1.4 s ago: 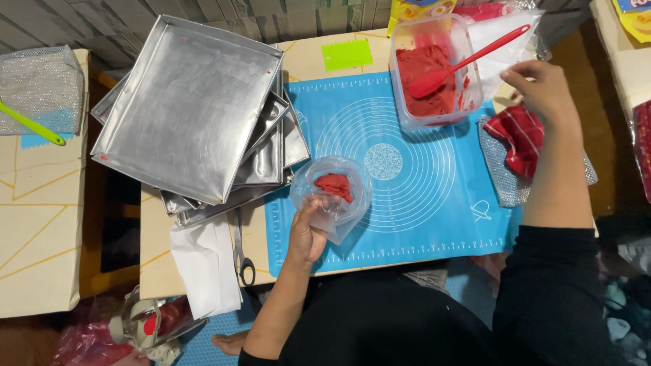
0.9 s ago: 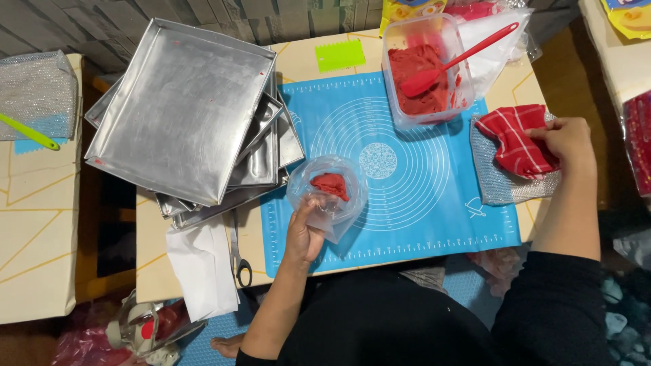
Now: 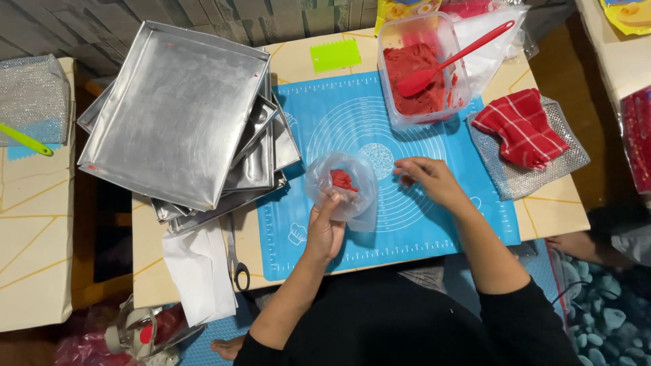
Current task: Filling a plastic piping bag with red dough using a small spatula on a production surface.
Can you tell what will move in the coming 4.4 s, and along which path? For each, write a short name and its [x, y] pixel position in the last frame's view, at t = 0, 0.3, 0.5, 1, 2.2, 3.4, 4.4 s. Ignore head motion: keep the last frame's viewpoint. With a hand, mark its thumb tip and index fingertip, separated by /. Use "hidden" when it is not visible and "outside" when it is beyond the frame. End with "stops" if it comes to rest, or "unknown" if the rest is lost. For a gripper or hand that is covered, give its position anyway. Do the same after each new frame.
clear plastic piping bag with red dough: [342, 186] [346, 191] [348, 187] [351, 187] [375, 173] [376, 161] [387, 157]
left hand: [338, 194]/[338, 195] [342, 201]/[341, 203] [323, 194]/[334, 202] [363, 183]/[367, 196] [327, 168]/[348, 170] [325, 154]/[338, 159] [314, 150]/[327, 154]
right hand: [406, 162]/[396, 164] [375, 170]/[372, 175] [383, 154]/[381, 155] [376, 230]/[367, 194] [435, 179]/[407, 158] [403, 171]/[399, 164] [478, 159]/[476, 168]

